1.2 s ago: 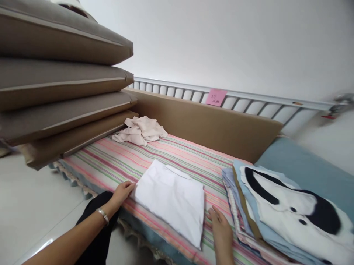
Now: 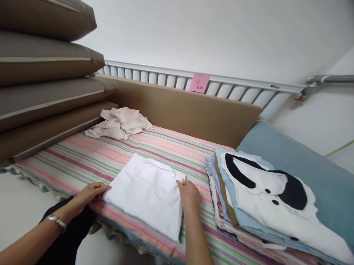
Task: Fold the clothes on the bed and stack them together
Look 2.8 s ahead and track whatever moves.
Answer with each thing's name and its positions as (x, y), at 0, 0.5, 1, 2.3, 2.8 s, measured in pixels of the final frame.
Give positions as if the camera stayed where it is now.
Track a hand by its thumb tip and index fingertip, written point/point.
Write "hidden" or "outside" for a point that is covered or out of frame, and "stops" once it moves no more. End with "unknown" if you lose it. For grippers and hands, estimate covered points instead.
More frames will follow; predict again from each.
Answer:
left hand: (111, 186)/(103, 194) (109, 193)/(104, 195) (111, 192)/(105, 195) (133, 156)/(132, 161) (139, 159)/(133, 161)
right hand: (179, 180)/(181, 185) (181, 181)/(181, 182) (176, 205)/(180, 192) (167, 191)/(177, 183) unknown

